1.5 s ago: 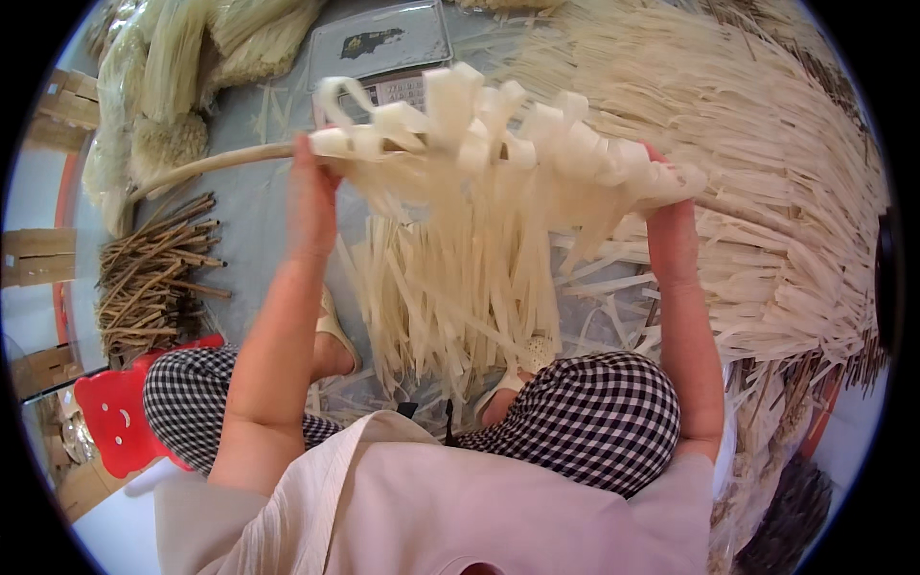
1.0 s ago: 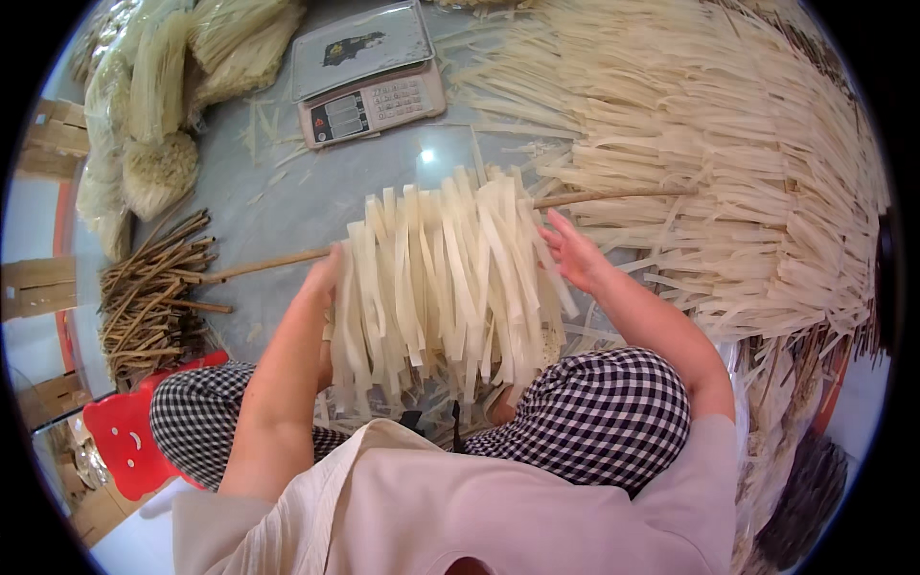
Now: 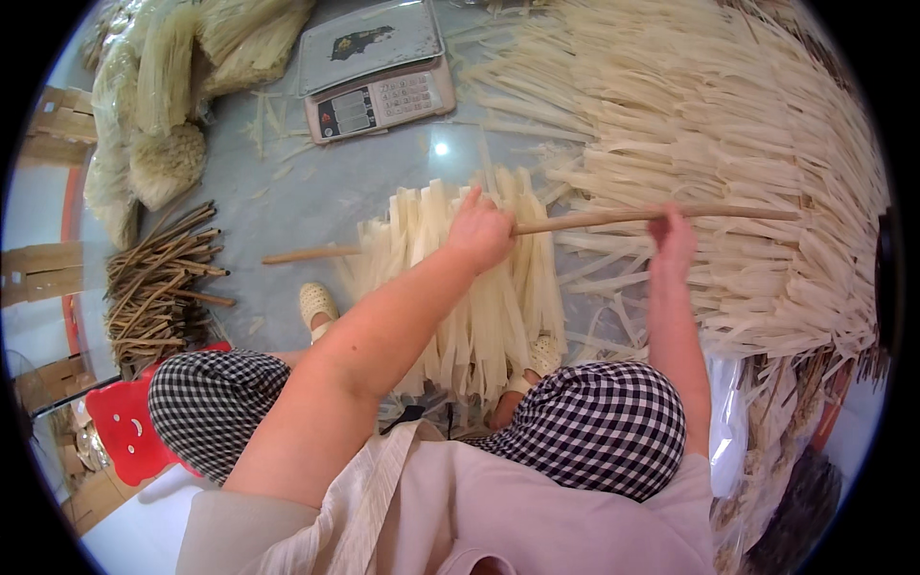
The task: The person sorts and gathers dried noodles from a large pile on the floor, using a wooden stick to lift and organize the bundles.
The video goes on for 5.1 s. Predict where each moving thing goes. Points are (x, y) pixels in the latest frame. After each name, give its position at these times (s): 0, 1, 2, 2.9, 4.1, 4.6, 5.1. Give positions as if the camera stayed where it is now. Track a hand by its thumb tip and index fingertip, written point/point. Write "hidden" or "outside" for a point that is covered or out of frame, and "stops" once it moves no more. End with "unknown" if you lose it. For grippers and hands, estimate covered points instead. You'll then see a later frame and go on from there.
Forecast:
thick light wooden stick: (539, 226) (644, 218) outside hidden hidden hidden hidden
left hand: (510, 238)/(502, 236) (495, 253)/(479, 243) (183, 214)/(180, 221) (153, 275)/(161, 277) (297, 338)/(300, 308) (310, 351)/(313, 316) (310, 342)/(317, 308)
right hand: (669, 202)/(664, 207) (755, 188)/(752, 186) unknown

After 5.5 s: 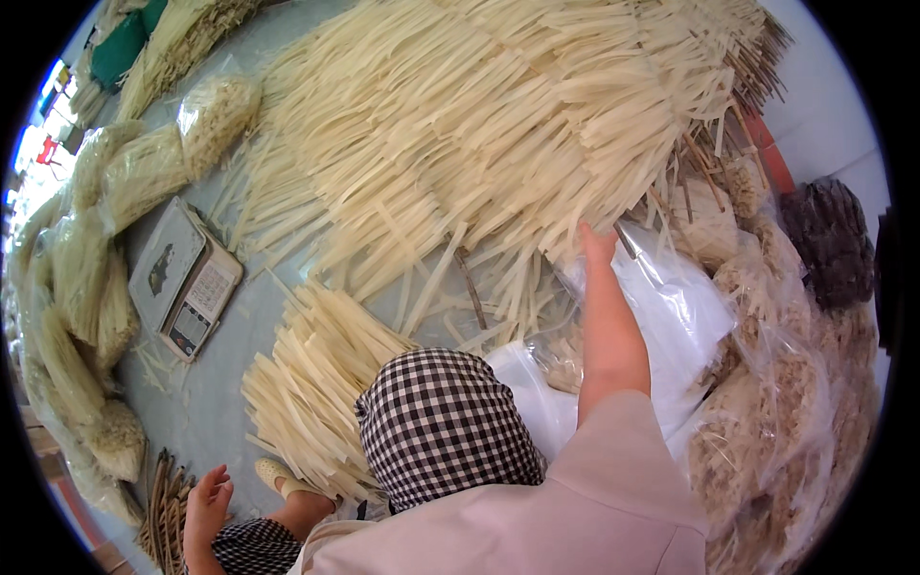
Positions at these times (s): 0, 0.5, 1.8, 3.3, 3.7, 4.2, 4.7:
thin tan bamboo stick: (553, 101) (526, 105) (365, 99) (275, 293) (272, 311) (261, 296) (228, 321)
bundle of flat dried noodles: (510, 129) (486, 132) (328, 183) (269, 315) (261, 328) (252, 318) (218, 355)
left hand: (229, 488)/(223, 470) (227, 491)/(220, 476) (91, 409)/(105, 397) (132, 400)/(137, 391) (148, 395)/(155, 386) (152, 381)/(159, 365) (121, 423)/(127, 394)
right hand: (591, 222)/(604, 227) (527, 235)/(529, 256) (622, 242)/(622, 262) (478, 140)/(451, 154) (443, 174)/(426, 180) (379, 198)/(360, 196) (333, 190)/(306, 197)

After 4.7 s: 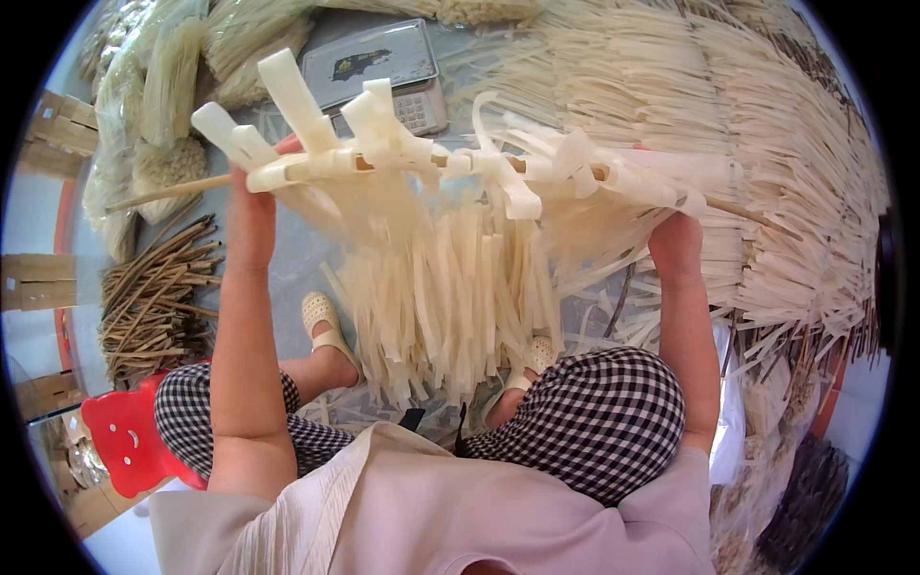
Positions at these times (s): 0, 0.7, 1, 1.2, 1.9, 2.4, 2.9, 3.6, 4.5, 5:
thin tan bamboo stick: (460, 162) (483, 232) (497, 239) (516, 242) (571, 235) (598, 233) (636, 218) (662, 217) (655, 219) (727, 213)
bundle of flat dried noodles: (460, 187) (455, 287) (463, 292) (465, 291) (464, 299) (452, 289) (451, 294) (454, 296) (446, 294) (441, 294)
left hand: (245, 157)/(275, 135) (354, 256)/(356, 257) (349, 295)/(346, 305) (483, 216)/(480, 201) (535, 250)/(527, 246) (528, 258)/(521, 246) (518, 258)/(515, 246) (528, 251)/(525, 242) (513, 254)/(509, 246) (499, 245)/(488, 208)
right hand: (687, 176)/(650, 152) (561, 227)/(545, 230) (588, 217)/(577, 219) (587, 225)/(576, 227) (676, 205)/(668, 211) (609, 216)/(603, 220) (712, 184)/(705, 187) (716, 194)/(708, 198) (668, 207)/(664, 210) (798, 223)/(790, 223)

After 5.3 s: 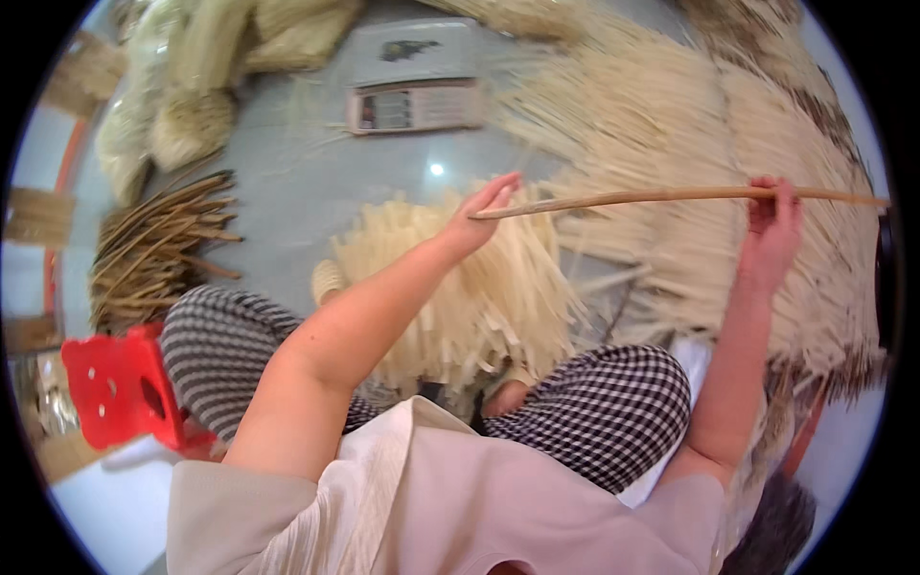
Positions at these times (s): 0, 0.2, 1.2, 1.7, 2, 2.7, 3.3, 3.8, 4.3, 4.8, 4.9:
thin tan bamboo stick: (690, 193) (672, 124) (127, 248) hidden hidden hidden hidden hidden hidden hidden hidden
crooked dark brown stick: hidden hidden hidden (754, 229) (754, 229) (748, 232) (760, 209) (746, 119) (541, 92) (528, 163) (513, 164)
bundle of flat dried noodles: hidden hidden hidden (716, 222) (716, 222) (710, 222) (708, 192) (702, 178) (524, 139) (518, 195) (498, 196)
left hand: (515, 199)/(520, 182) (465, 128)/(479, 143) (153, 263)/(155, 252) (172, 170)/(195, 151) (307, 233)/(315, 221) (321, 233)/(325, 224) (354, 238)/(365, 226) (373, 79)/(392, 40) (353, 43)/(345, 14) (407, 144)/(405, 126) (398, 148)/(399, 127)
right hand: (786, 189)/(777, 184) (833, 168)/(824, 157) (553, 192)/(540, 181) (687, 321)/(685, 318) (699, 348)/(715, 351) (696, 341)/(712, 352) (729, 315)/(719, 334) (758, 396)/(755, 420) (743, 263)/(755, 272) (741, 244)/(744, 245) (740, 245)/(725, 244)

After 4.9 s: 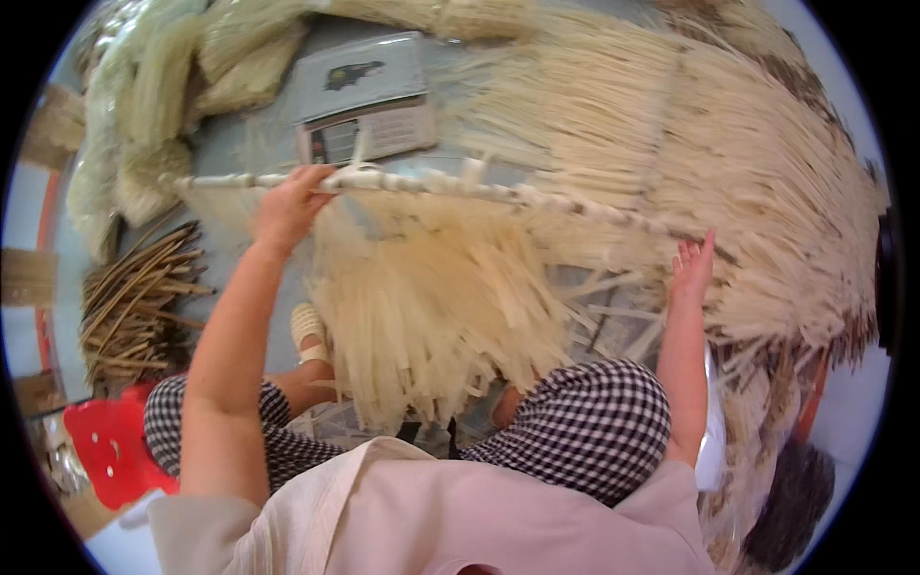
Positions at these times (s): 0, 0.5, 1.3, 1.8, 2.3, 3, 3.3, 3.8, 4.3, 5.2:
crooked dark brown stick: (460, 187) (440, 180) (479, 195) (475, 196) (485, 178) (469, 256) (482, 262) (516, 230) (524, 238) (559, 216)
bundle of flat dried noodles: (453, 218) (425, 218) (468, 223) (469, 216) (472, 215) (424, 311) (448, 314) (462, 288) (451, 303) (455, 293)
left hand: (337, 194)/(335, 172) (185, 184)/(183, 189) (236, 170)/(248, 170) (236, 165)/(254, 162) (281, 150)/(306, 148) (295, 254)/(310, 267) (311, 281)/(301, 300) (564, 230)/(562, 214) (525, 249)/(518, 244) (494, 248)/(481, 241)
right hand: (714, 235)/(699, 235) (699, 234)/(688, 238) (695, 220)/(670, 215) (649, 228)/(636, 214) (634, 197)/(618, 178) (565, 242)/(539, 255) (592, 254)/(579, 257) (596, 210)/(589, 212) (640, 206)/(639, 213) (624, 196)/(623, 203)

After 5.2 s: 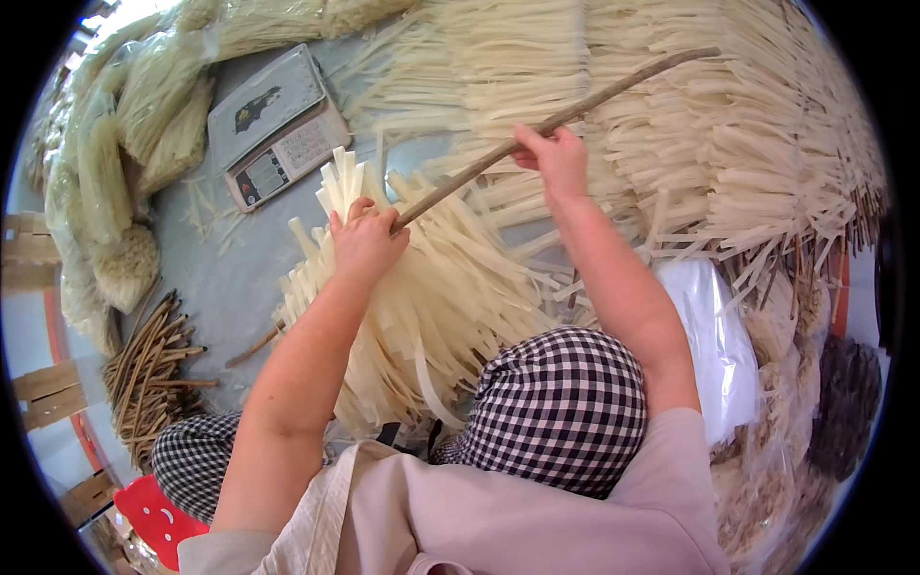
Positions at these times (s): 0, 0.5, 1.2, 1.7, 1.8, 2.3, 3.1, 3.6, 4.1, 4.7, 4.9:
crooked dark brown stick: (467, 174) (454, 179) (403, 244) (453, 197) (454, 190) (445, 196) (504, 165) (468, 142) (665, 160) (596, 99) (588, 116)
bundle of flat dried noodles: (395, 287) (372, 308) (338, 338) (338, 334) (342, 331) (349, 333) (344, 341) (349, 330) (368, 326) (383, 311) (386, 313)
left hand: (406, 233)/(393, 230) (385, 251)/(375, 248) (357, 293)/(352, 283) (353, 291)/(345, 283) (359, 289)/(349, 279) (348, 295)/(342, 279) (341, 296)/(333, 280) (344, 303)/(327, 281) (359, 301)/(346, 281) (292, 229)/(301, 234) (316, 237)/(320, 247)
right hand: (519, 126)/(525, 133) (568, 75)/(582, 84) (454, 199)/(452, 197) (571, 81)/(571, 92) (578, 73)/(577, 83) (434, 193)/(432, 192) (624, 64)/(630, 83) (463, 122)/(464, 125) (802, 139)/(783, 138) (765, 114)/(749, 110) (770, 127)/(756, 123)

